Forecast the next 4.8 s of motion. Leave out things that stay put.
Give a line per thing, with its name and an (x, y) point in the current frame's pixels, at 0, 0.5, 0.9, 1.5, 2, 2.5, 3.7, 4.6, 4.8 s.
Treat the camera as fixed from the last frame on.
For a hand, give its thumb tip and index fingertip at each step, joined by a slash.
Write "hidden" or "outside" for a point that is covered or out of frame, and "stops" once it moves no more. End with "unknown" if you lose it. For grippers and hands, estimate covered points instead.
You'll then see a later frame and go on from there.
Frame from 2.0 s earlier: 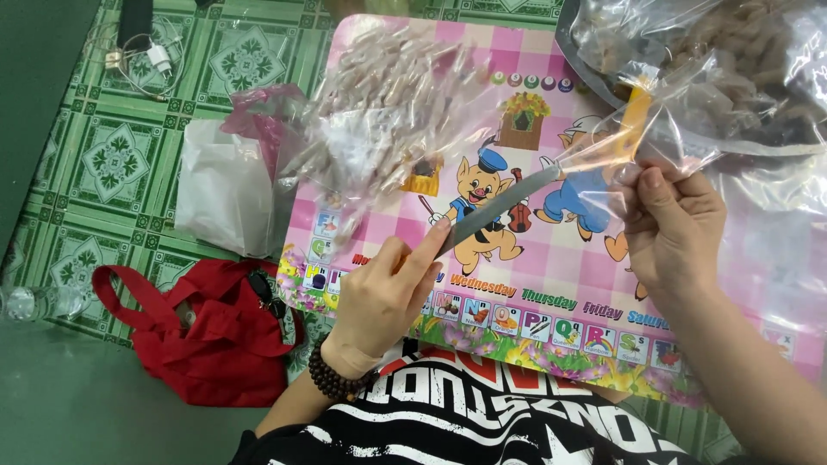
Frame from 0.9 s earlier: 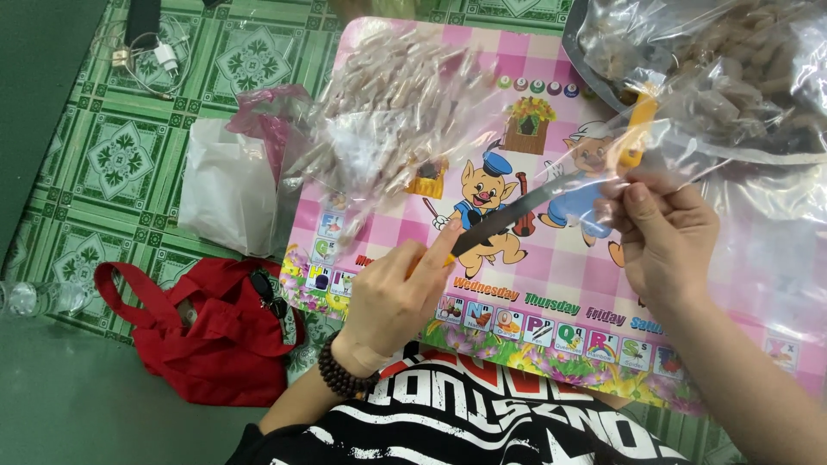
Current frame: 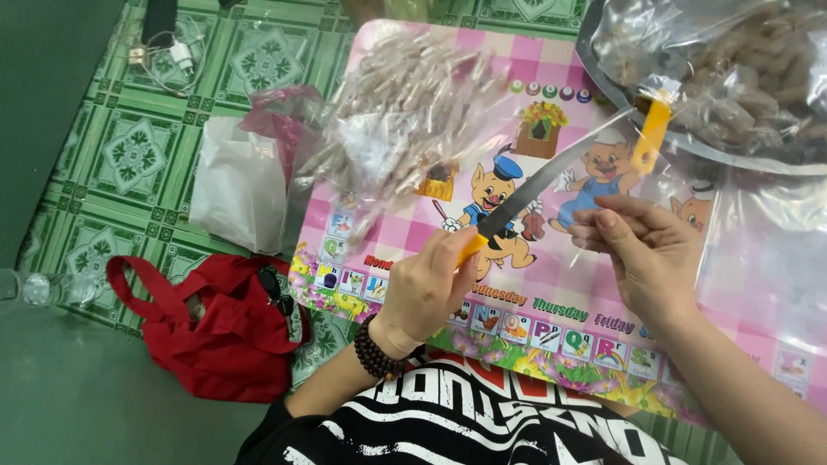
yellow-handled knife with rounded blade: (495, 223) (477, 236) (474, 239) (473, 236) (464, 240) (458, 244) (447, 273) (480, 227) (470, 254)
clear plastic sheet: (597, 181) (581, 193) (584, 189) (573, 193) (564, 188) (573, 188) (597, 177) (573, 193) (591, 189)
left hand: (476, 255)/(472, 231) (461, 267)/(458, 247) (457, 270)/(454, 250) (453, 265)/(467, 241) (441, 269)/(456, 243) (435, 274)/(449, 249) (416, 296)/(433, 277) (468, 256)/(462, 232) (448, 282)/(454, 256)
right hand: (604, 219)/(597, 202) (593, 225)/(585, 208) (591, 219)/(587, 205) (579, 219)/(573, 210) (574, 221)/(566, 213) (579, 220)/(572, 212) (614, 210)/(611, 190) (580, 235)/(572, 207) (593, 218)/(589, 196)

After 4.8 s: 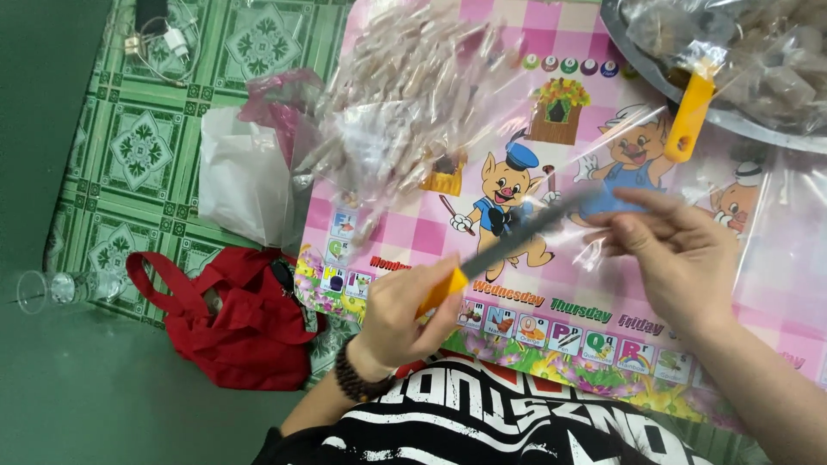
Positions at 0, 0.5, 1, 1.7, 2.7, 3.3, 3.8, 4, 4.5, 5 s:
yellow-handled knife with rounded blade: (478, 264) (460, 288) (448, 282) (471, 268) (503, 246) (493, 246) (499, 249) (514, 244) stops
clear plastic sheet: (616, 185) (626, 179) (632, 175) (615, 201) (578, 225) (585, 215) (578, 228) (566, 239) stops
left hand: (455, 295)/(461, 266) (433, 308)/(434, 281) (423, 303)/(423, 275) (447, 289)/(443, 262) (482, 278)/(469, 256) (471, 280)/(462, 260) (478, 283)/(468, 265) (492, 284)/(484, 263) (491, 280)/(480, 259) (492, 282)/(483, 266)
right hand: (619, 219)/(614, 192) (643, 216)/(640, 186) (647, 212)/(647, 186) (623, 235)/(621, 206) (600, 251)/(592, 224) (616, 243)/(605, 223) (606, 258)/(597, 232) (591, 263)/(585, 240) (611, 252)/(603, 227) (624, 242)/(615, 222)

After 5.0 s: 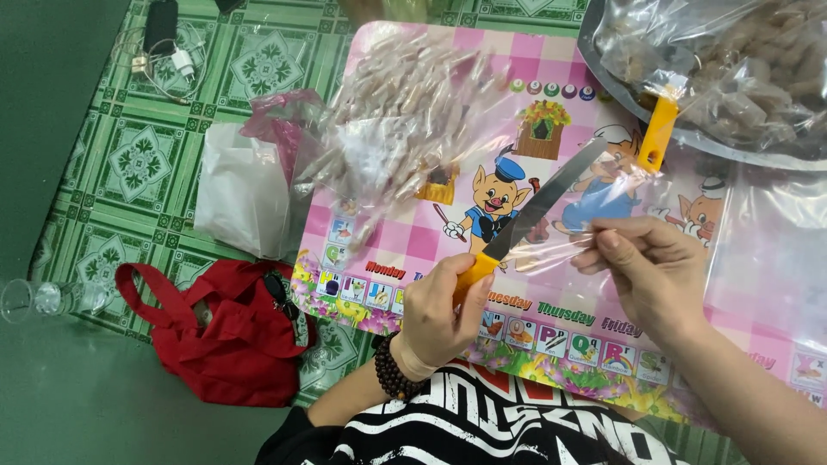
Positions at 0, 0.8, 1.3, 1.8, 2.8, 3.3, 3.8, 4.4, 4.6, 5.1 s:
yellow-handled knife with rounded blade: (504, 242) (513, 233) (511, 231) (522, 226) (515, 222) (518, 222) (536, 234) (528, 238) (527, 236) (518, 234)
clear plastic sheet: (556, 239) (555, 246) (553, 245) (551, 245) (531, 263) (529, 264) (565, 253) (567, 247) (563, 251) (550, 257)
left hand: (484, 278)/(476, 264) (493, 271)/(485, 252) (492, 269)/(483, 253) (498, 266)/(489, 245) (498, 262)/(489, 232) (494, 264)/(491, 237) (506, 270)/(510, 239) (504, 278)/(498, 247) (500, 273)/(497, 241) (479, 267)/(487, 238)
right hand: (604, 243)/(595, 225) (595, 252)/(581, 231) (587, 254)/(582, 249) (593, 249)/(582, 232) (554, 269)/(548, 236) (561, 291)/(537, 231) (591, 249)/(584, 235) (604, 247)/(601, 237) (599, 245)/(593, 232) (595, 248)/(581, 242)

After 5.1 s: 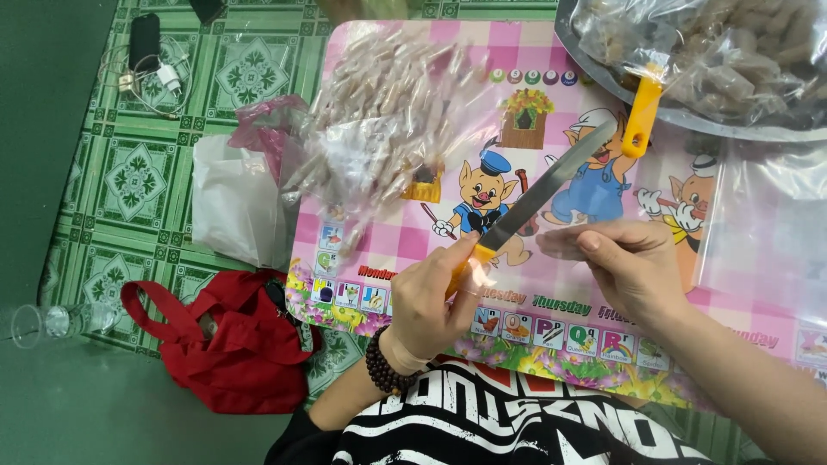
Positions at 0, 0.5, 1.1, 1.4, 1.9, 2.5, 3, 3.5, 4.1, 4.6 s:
clear plastic sheet: (536, 252) (533, 253) (539, 250) (536, 251) (543, 248) (559, 235) (552, 245) (558, 239) (554, 248) (562, 252)
left hand: (465, 267)/(470, 238) (462, 264)/(469, 237) (477, 269)/(464, 239) (479, 265)/(465, 241) (478, 271)/(465, 253) (477, 279)/(465, 264) (488, 272)/(476, 254) stops
right hand: (581, 239)/(568, 234) (581, 241)/(569, 232) (583, 239)/(577, 228) (580, 241)/(572, 231) (589, 234)/(575, 219) (599, 228)/(587, 232) (592, 230)/(579, 227) (608, 216)/(592, 215) (597, 228)/(589, 224) (602, 221)/(595, 230)

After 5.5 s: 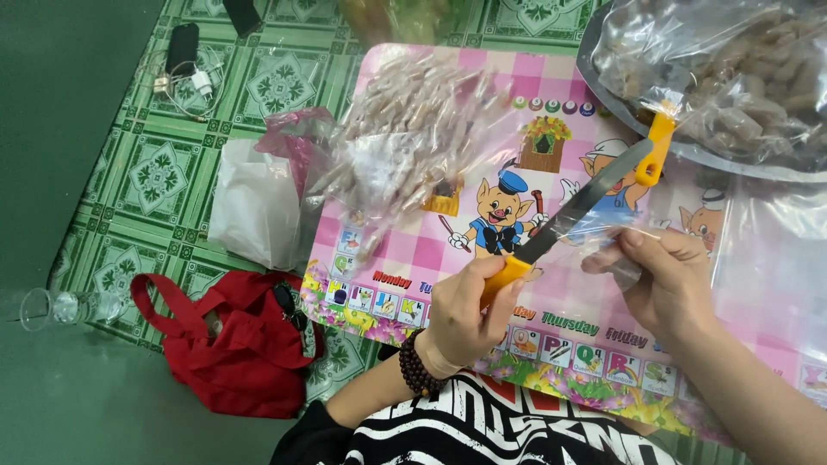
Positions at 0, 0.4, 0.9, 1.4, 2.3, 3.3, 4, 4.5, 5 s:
yellow-handled knife with rounded blade: (539, 244) (501, 233) (500, 220) stops
clear plastic sheet: (594, 243) (621, 223) (579, 248) (539, 267) (570, 248) (536, 222) (497, 174) (490, 164) (502, 159)
left hand: (514, 281)/(503, 264) (484, 271)/(482, 265) (489, 242)/(477, 236) (440, 147)/(438, 78) (557, 208)/(616, 211) (509, 191)/(512, 160) (483, 165)/(486, 155) (470, 158)/(473, 143) (477, 156)/(481, 141)
right hand: (624, 237)/(608, 236) (642, 221)/(640, 229) (615, 238)/(596, 235) (587, 250)/(567, 244) (616, 236)/(598, 234) (607, 230)/(599, 201) (622, 462)/(619, 428) outside outside/(704, 459)

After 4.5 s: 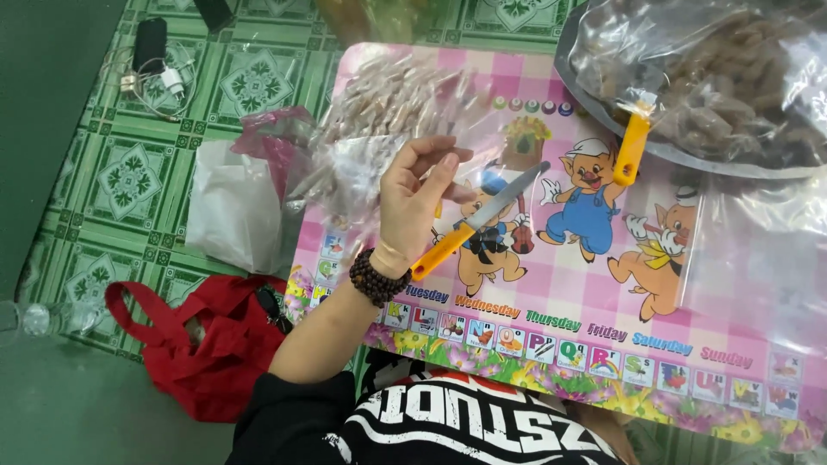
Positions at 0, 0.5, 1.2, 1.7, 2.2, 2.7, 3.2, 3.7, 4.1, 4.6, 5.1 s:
clear plastic sheet: (472, 165) (484, 160) (476, 167) (459, 143) (466, 152) (482, 183) (465, 183) (459, 150) hidden hidden hidden
clear plastic sheet: hidden hidden hidden (729, 232) (705, 212) (639, 240) (643, 219) (632, 260) (594, 271) (560, 241) (566, 234)
left hand: (452, 160)/(454, 144) (459, 158)/(462, 142) (469, 174)/(476, 166) (446, 149)/(434, 120) (458, 159)/(463, 147) (469, 173)/(478, 166) (463, 174)/(470, 156) (462, 175)/(471, 160) (525, 232)/(531, 169) (509, 215)/(516, 173) (526, 237)/(547, 223)
right hand: outside/(697, 447) outside/(683, 439) (666, 391)/(653, 354) (666, 240)/(724, 182) (703, 209)/(688, 190) (590, 254)/(581, 240) (655, 235)/(626, 219) (676, 217)/(651, 227) (618, 225)/(577, 256) (617, 243)/(582, 218) (617, 238)/(603, 195)

